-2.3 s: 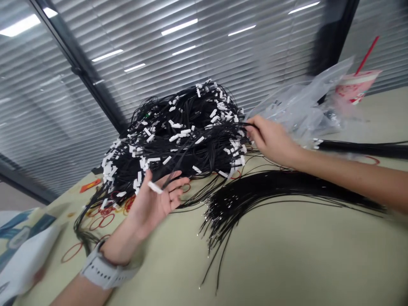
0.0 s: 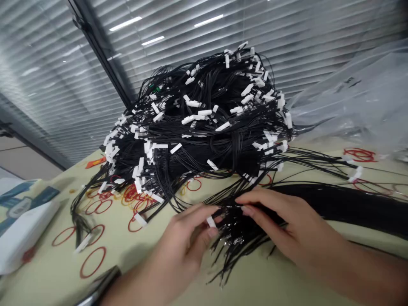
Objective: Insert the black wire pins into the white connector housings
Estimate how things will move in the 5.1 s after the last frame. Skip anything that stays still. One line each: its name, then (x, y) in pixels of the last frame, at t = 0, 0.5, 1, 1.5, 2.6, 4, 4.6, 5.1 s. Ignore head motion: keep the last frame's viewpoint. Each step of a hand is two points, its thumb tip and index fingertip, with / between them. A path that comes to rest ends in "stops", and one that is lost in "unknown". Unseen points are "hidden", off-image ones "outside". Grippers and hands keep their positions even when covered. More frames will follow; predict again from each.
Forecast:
white connector housing with black wires: (211, 222) (212, 222) (211, 223) (212, 223) (213, 218) (220, 235) (225, 243) (213, 218)
left hand: (216, 226)/(228, 220) (217, 227)/(219, 211) (212, 230)/(215, 210) (212, 230)/(218, 212) (221, 226)/(219, 209) (230, 243)/(241, 230) (234, 252)/(240, 240) (225, 225)/(225, 212)
right hand: (247, 208)/(239, 212) (247, 216)/(239, 222) (248, 220)/(239, 228) (252, 221)/(242, 235) (276, 208)/(265, 211) (249, 234)/(241, 239) (253, 245)/(241, 250) (267, 215)/(258, 221)

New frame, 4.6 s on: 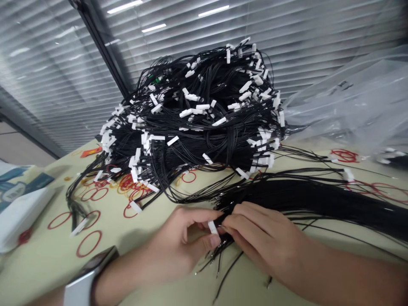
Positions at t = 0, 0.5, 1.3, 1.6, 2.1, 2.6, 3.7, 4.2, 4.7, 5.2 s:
white connector housing with black wires: (213, 228) (204, 205) (208, 216) (214, 224) (210, 214) (208, 207) (202, 206) (204, 208) stops
left hand: (220, 236)/(227, 226) (214, 212)/(215, 200) (213, 221)/(216, 205) (222, 232)/(234, 223) (218, 221)/(226, 211) (214, 211)/(218, 199) (204, 207)/(210, 196) (207, 209)/(214, 199) (210, 212)/(218, 202) (212, 211)/(218, 199)
right hand: (238, 230)/(227, 234) (252, 202)/(243, 207) (240, 221)/(221, 208) (237, 228)/(217, 218) (239, 233)/(219, 228) (263, 262)/(239, 251) (240, 209)/(235, 216) (239, 207)/(235, 215) (241, 207)/(238, 218) (237, 212)/(233, 215)

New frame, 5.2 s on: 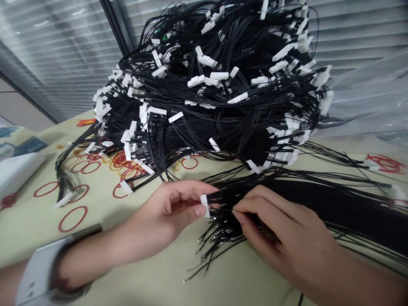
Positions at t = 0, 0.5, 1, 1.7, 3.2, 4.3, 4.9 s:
white connector housing with black wires: (205, 206) (207, 212) (207, 211) (210, 219) (202, 200) (201, 199) (203, 205)
left hand: (212, 208)/(221, 195) (211, 213)/(221, 203) (212, 213)/(221, 200) (214, 225)/(226, 210) (206, 200)/(212, 190) (205, 201)/(212, 190) (206, 205)/(215, 193)
right hand: (242, 212)/(236, 215) (239, 218)/(235, 221) (241, 219)/(236, 222) (242, 227)/(236, 228) (242, 210)/(239, 220) (249, 214)/(247, 226) (248, 216)/(244, 226)

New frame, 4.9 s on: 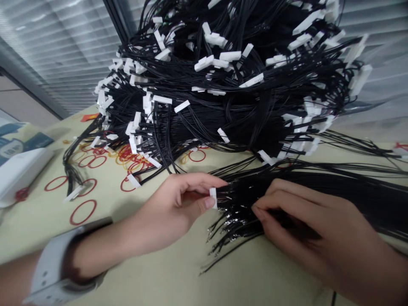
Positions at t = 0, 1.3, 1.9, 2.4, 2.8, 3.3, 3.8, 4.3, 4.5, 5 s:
white connector housing with black wires: (214, 198) (222, 215) (217, 202) (220, 206) (222, 208) (225, 204) (212, 194) (214, 198) stops
left hand: (217, 197)/(226, 186) (227, 217)/(239, 209) (220, 203)/(230, 190) (226, 208)/(234, 194) (227, 210)/(234, 197) (231, 205)/(239, 193) (215, 195)/(223, 182) (219, 200)/(230, 190) stops
right hand: (264, 209)/(260, 220) (255, 217)/(246, 226) (255, 212)/(243, 209) (262, 218)/(238, 211) (257, 214)/(244, 211) (273, 228)/(248, 223) (271, 242)/(246, 240) (265, 247)/(247, 238) (284, 240)/(254, 228) (260, 211)/(255, 222)

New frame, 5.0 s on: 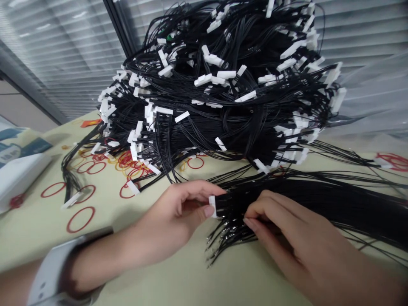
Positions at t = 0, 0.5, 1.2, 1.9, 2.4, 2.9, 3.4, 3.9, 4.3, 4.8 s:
white connector housing with black wires: (213, 206) (220, 218) (217, 210) (215, 208) (223, 217) (228, 216) (217, 206) stops
left hand: (216, 207)/(226, 197) (220, 221)/(232, 209) (220, 211)/(230, 199) (219, 209)/(229, 199) (226, 218)/(235, 207) (232, 216)/(239, 203) (223, 206)/(231, 196) (224, 211)/(232, 199) (223, 210)/(231, 198) (222, 208)/(231, 198)
right hand: (256, 218)/(251, 229) (269, 247)/(250, 254) (261, 245)/(241, 252) (257, 219)/(249, 226) (251, 223)/(241, 234) (255, 226)/(241, 229) (271, 225)/(232, 207) (268, 222)/(243, 220) (275, 225)/(246, 228) (269, 226)/(242, 228)

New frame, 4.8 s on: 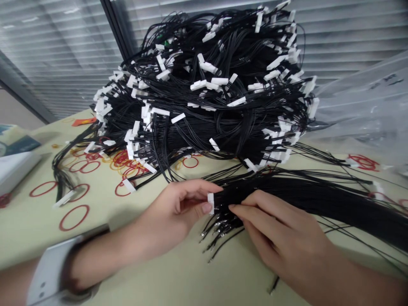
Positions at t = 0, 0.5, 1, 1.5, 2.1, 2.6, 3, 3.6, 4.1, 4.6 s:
white connector housing with black wires: (211, 203) (210, 202) (216, 209) (215, 209) (217, 215) (218, 218) (220, 218) (202, 189) (208, 198) (209, 203)
left hand: (215, 202)/(223, 194) (213, 203)/(222, 193) (218, 210)/(228, 201) (220, 210)/(226, 197) (223, 218)/(229, 202) (223, 218)/(230, 207) (214, 216)/(227, 210) (208, 188)/(211, 196) (213, 198)/(219, 204) (215, 203)/(222, 209)
right hand: (256, 217)/(233, 220) (250, 222)/(230, 222) (246, 221)/(229, 225) (247, 224)/(230, 226) (244, 220)/(231, 215) (251, 223)/(233, 228) (263, 200)/(253, 209) (265, 221)/(242, 224) (244, 204)/(242, 211) (244, 207)/(241, 212)

